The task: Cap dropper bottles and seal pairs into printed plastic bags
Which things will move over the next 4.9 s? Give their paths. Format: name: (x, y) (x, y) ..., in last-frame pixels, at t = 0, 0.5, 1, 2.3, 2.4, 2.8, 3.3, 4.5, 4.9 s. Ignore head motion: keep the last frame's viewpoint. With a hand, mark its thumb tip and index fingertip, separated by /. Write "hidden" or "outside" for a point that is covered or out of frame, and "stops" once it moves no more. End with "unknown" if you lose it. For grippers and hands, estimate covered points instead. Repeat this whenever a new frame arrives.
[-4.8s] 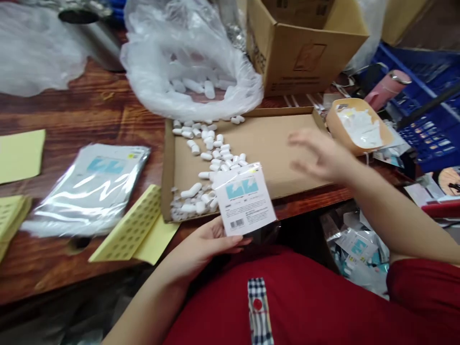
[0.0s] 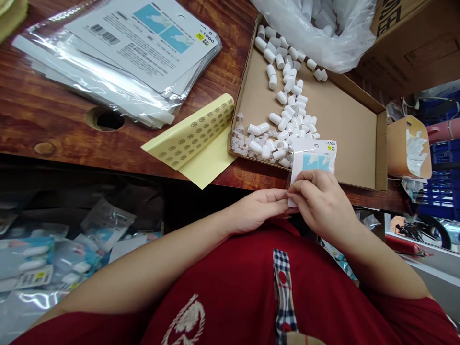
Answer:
printed plastic bag with dropper bottles: (313, 172) (312, 173) (311, 173) (310, 177) (310, 178) (296, 181) (295, 189) (301, 197) (292, 214)
left hand: (299, 205)/(305, 205) (302, 204)/(309, 208) (301, 204)/(307, 210) (307, 205)/(303, 194) (307, 207)/(302, 195) (293, 210)/(290, 202) (303, 220)/(290, 204) (329, 220)/(313, 210) (324, 224)/(313, 197)
right hand: (294, 192)/(291, 196) (295, 196)/(291, 197) (293, 191)/(289, 192) (328, 215)/(329, 214) (331, 214)/(328, 214) (324, 209)/(315, 212) (321, 218)/(316, 220) (318, 225)/(329, 225) (326, 220)/(330, 222)

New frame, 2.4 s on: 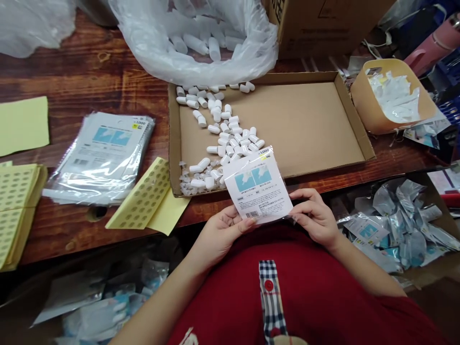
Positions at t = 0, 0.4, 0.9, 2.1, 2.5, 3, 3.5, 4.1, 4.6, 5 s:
printed plastic bag with dropper bottles: (257, 188) (253, 194) (254, 202) (246, 212) (228, 236) (217, 223) (246, 203) (245, 204) (248, 203) (246, 200)
left hand: (258, 219)/(259, 205) (255, 224)/(260, 214) (263, 232)/(260, 216) (265, 230)/(268, 219) (263, 236)/(260, 207) (249, 225)/(247, 216) (260, 251)/(265, 215) (255, 241)/(261, 221) (255, 240)/(261, 225) (257, 225)/(264, 211)
right hand: (293, 214)/(290, 216) (291, 210)/(288, 215) (290, 220)/(292, 223) (284, 230)/(287, 229) (283, 225)/(278, 228) (282, 243)/(273, 257) (284, 237)/(278, 243) (284, 235)/(285, 224) (287, 227)/(288, 225) (287, 217)/(286, 222)

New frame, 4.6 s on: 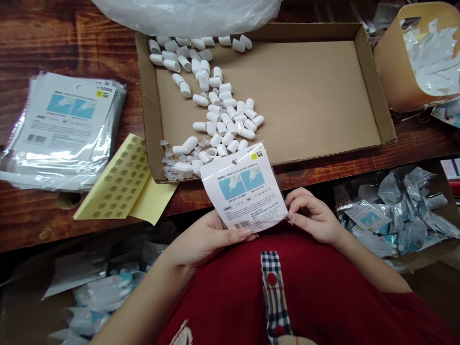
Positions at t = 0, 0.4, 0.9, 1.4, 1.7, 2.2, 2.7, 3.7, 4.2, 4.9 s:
printed plastic bag with dropper bottles: (244, 192) (241, 187) (242, 187) (244, 192) (246, 204) (248, 212) (242, 201) (238, 241) (232, 267) (221, 213)
left hand: (252, 234)/(258, 217) (254, 217)/(262, 201) (246, 213)/(257, 204) (238, 219)/(251, 205) (254, 235)/(253, 206) (236, 236)/(250, 208) (237, 236)/(236, 200) (244, 263)/(244, 221) (227, 285)/(239, 237) (237, 235)/(245, 211)
right hand: (289, 219)/(290, 217) (289, 208)/(287, 213) (288, 197)/(285, 205) (282, 208)/(284, 207) (285, 215)/(283, 218) (282, 232)/(282, 230) (282, 221)/(286, 221) (294, 213)/(290, 214) (306, 220)/(301, 228) (293, 215)/(295, 207)

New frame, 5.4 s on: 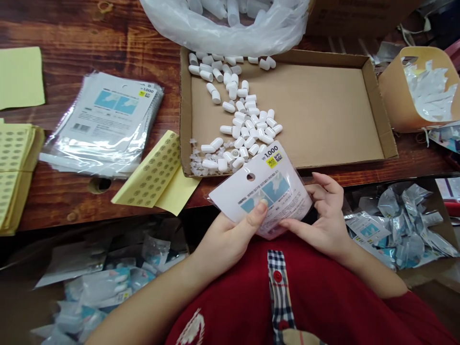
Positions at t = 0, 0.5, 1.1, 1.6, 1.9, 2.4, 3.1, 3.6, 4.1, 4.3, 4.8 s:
printed plastic bag with dropper bottles: (264, 193) (271, 183) (255, 189) (245, 180) (254, 182) (254, 182) (264, 185) (266, 183) (277, 192) (279, 194) (279, 196)
left hand: (267, 202)/(277, 191) (289, 223)/(283, 195) (276, 206)/(274, 194) (260, 193)/(258, 178) (272, 199)/(274, 184) (267, 194)/(265, 175) (273, 185)/(276, 174) (282, 200)/(276, 178) (290, 207)/(283, 185) (290, 208)/(285, 186) (289, 205)/(286, 190)
right hand: (281, 222)/(311, 175) (297, 210)/(311, 172) (308, 201)/(309, 200) (307, 222)/(301, 228) (295, 210)/(309, 189) (295, 227)/(289, 229) (302, 233)/(292, 237) (289, 214)/(283, 211) (297, 238)/(287, 239) (297, 242)/(288, 244) (297, 252)/(287, 255)

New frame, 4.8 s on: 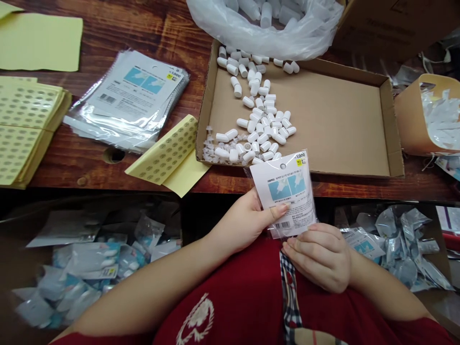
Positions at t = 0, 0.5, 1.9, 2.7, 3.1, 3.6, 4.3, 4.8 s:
printed plastic bag with dropper bottles: (285, 195) (286, 195) (280, 186) stops
left hand: (295, 204)/(293, 190) (286, 187)/(293, 182) (258, 215)/(269, 207) (260, 214)/(271, 212) (263, 216)/(274, 215) (263, 222)/(275, 225) (263, 224)/(278, 229) (263, 227)/(277, 226)
right hand: (294, 253)/(284, 254) (297, 270)/(283, 270) (279, 220)/(268, 203) (270, 243)/(261, 222) (263, 254)/(257, 254) (264, 211)/(263, 215) stops

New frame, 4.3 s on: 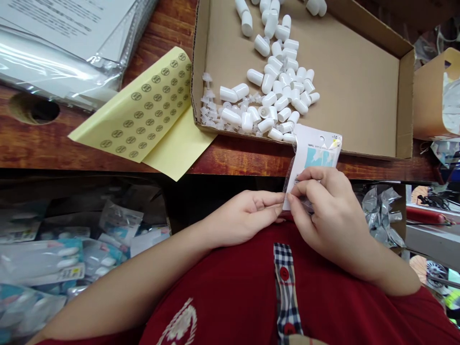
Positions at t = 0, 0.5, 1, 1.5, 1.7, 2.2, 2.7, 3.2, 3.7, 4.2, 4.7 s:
printed plastic bag with dropper bottles: (312, 169) (313, 168) (311, 173) (303, 169) (303, 171) (298, 168) (292, 173) (299, 181) (298, 207) (327, 243) (296, 176)
left hand: (295, 209)/(311, 214) (297, 214)/(312, 212) (288, 200)/(298, 200) (308, 206)/(304, 199) (308, 205)/(308, 196) (303, 204)/(298, 206) (296, 203)/(294, 206) (308, 213)/(297, 198) (307, 233)/(313, 216) (329, 230)/(349, 203) (336, 208)/(341, 173)
right hand: (297, 193)/(293, 198) (295, 193)/(293, 200) (339, 213)/(339, 206) (320, 207)/(326, 203) (320, 207)/(322, 205) (330, 198)/(327, 201) (324, 193)/(319, 194) (329, 203)/(323, 203) (351, 228)/(349, 204) (339, 227)/(356, 206) (360, 194)/(368, 193)

